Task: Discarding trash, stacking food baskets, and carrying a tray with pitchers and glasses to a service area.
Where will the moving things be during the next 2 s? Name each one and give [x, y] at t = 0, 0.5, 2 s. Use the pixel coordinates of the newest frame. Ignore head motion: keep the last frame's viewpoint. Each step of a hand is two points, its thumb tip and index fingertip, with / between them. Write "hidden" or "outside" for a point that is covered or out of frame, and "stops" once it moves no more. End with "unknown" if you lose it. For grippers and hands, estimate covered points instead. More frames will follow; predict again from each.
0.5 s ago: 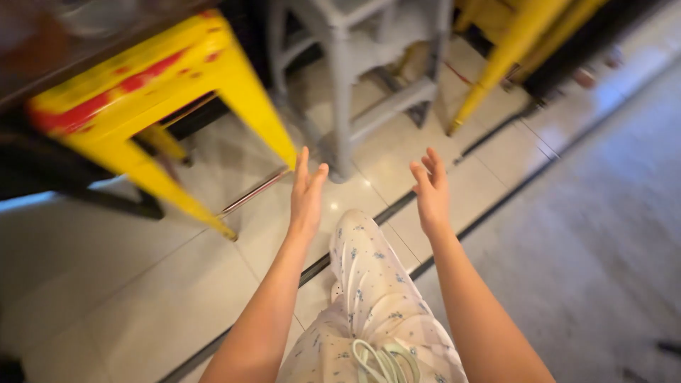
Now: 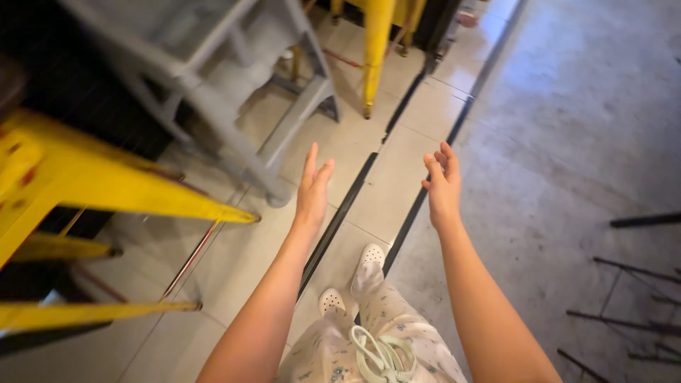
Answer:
left hand: [330, 163]/[314, 144] [392, 134]/[385, 117] [445, 161]/[442, 146]
right hand: [429, 157]/[444, 145] [487, 170]/[506, 163] [527, 213]/[551, 209]

